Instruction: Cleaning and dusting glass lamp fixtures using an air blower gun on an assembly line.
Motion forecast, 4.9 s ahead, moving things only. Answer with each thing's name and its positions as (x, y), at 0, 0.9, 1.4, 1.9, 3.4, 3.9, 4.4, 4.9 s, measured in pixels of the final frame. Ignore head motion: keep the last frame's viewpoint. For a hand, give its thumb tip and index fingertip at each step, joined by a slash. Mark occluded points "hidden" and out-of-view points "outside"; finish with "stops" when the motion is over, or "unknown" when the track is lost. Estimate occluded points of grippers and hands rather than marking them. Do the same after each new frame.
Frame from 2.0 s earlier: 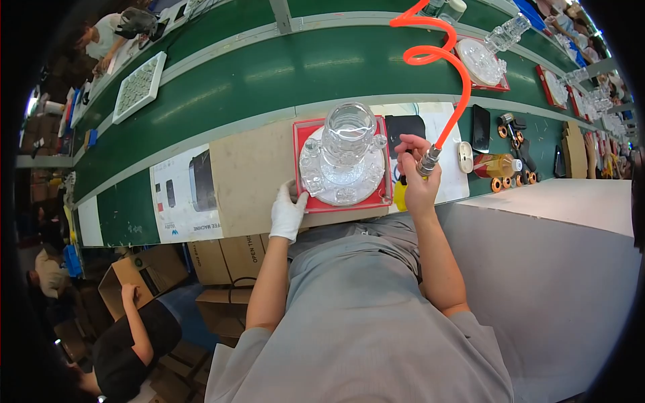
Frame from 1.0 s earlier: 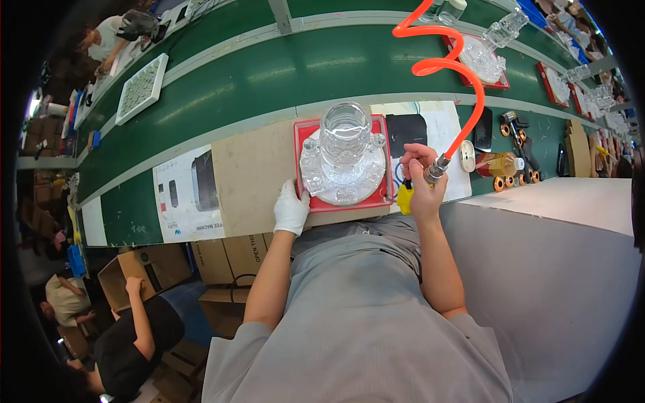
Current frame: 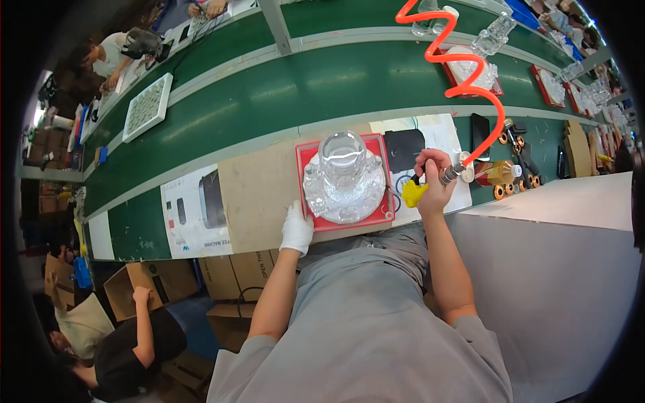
yellow air blower gun with orange coiled hose: (419, 188) (433, 160) (429, 169) (425, 181) (423, 184) (422, 188) (421, 180) (417, 182)
glass lamp fixture on red base: (344, 179) (346, 192) (231, 195) (144, 220) stops
left hand: (309, 214)/(300, 203) (344, 238)/(336, 233) (222, 238)/(222, 231) (241, 247)/(240, 245) (263, 236)/(246, 227) stops
right hand: (429, 160)/(426, 152) (453, 129)/(447, 120) (445, 135)/(440, 130) (435, 148)/(431, 144) (427, 159)/(420, 154) (422, 164)/(412, 161) (407, 168)/(406, 165) (402, 171)/(403, 167)

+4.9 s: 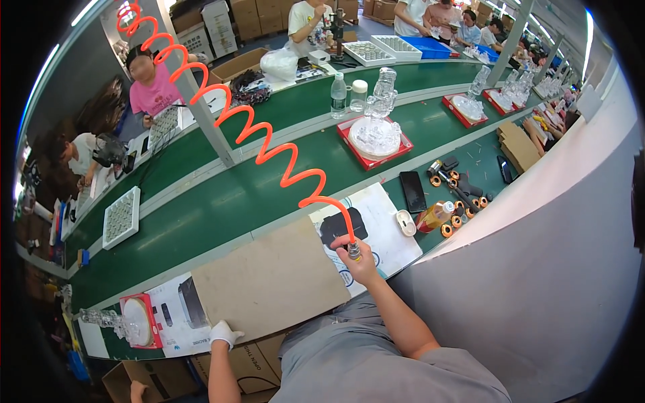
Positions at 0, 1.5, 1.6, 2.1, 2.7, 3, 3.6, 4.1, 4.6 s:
yellow air blower gun with orange coiled hose: (354, 254) (358, 255) (355, 256) (334, 232) (319, 247) (315, 256) (312, 279) (320, 290) (323, 278)
left hand: (244, 335)/(225, 328) (262, 336)/(242, 335) (262, 337)/(242, 336) (280, 328)/(258, 327) (285, 326)/(262, 325) (285, 327)/(263, 323) (285, 319)/(270, 317) (277, 311)/(270, 316) (284, 344)/(281, 348)
right hand: (338, 249)/(338, 245) (349, 243)/(346, 247) (348, 243)/(345, 248) (319, 228)/(318, 232) (300, 234)/(299, 241) (296, 243)/(294, 249) (296, 270)/(296, 275) (304, 281)/(303, 285) (305, 272)/(305, 275)

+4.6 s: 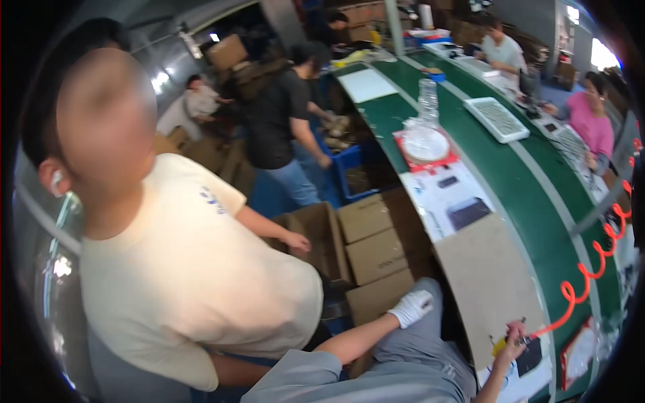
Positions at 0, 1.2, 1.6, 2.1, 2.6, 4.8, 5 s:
yellow air blower gun with orange coiled hose: (506, 345) (501, 319) (503, 257) (500, 253) (481, 245) (391, 318) (395, 321)
glass lamp fixture on red base: (582, 352) (582, 352) (582, 352) (582, 352) (582, 352) (587, 313) (556, 310)
left hand: (431, 306)/(426, 303) (522, 316)/(512, 324) (524, 250)/(517, 258) (520, 245)/(513, 255) (498, 241)/(490, 251) (402, 320)/(395, 319) (403, 323)/(398, 320)
right hand: (513, 328)/(509, 329) (485, 322)/(489, 316) (507, 329)/(509, 325) (466, 344)/(472, 346) (462, 341)/(467, 346) unknown

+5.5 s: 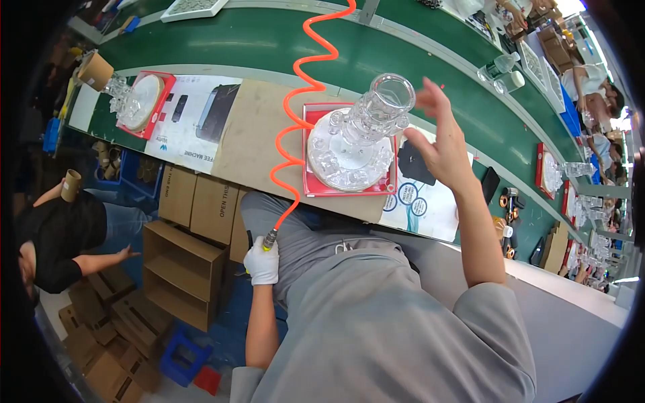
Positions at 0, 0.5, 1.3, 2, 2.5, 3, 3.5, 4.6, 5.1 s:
left hand: (273, 240)/(267, 243) (273, 238)/(267, 242) (271, 238)/(267, 242) (273, 236)/(267, 240) (274, 238)/(269, 241) (274, 239)/(269, 242) (272, 239)/(266, 243) (275, 236)/(269, 240) (283, 229)/(278, 231)
right hand: (403, 129)/(427, 84) (392, 198)/(400, 196) (403, 186)/(401, 186) (404, 186)/(399, 186) (400, 198)/(400, 182) (403, 192)/(404, 188) (407, 174)/(407, 174) (404, 177)/(406, 183) (458, 101)/(457, 101)

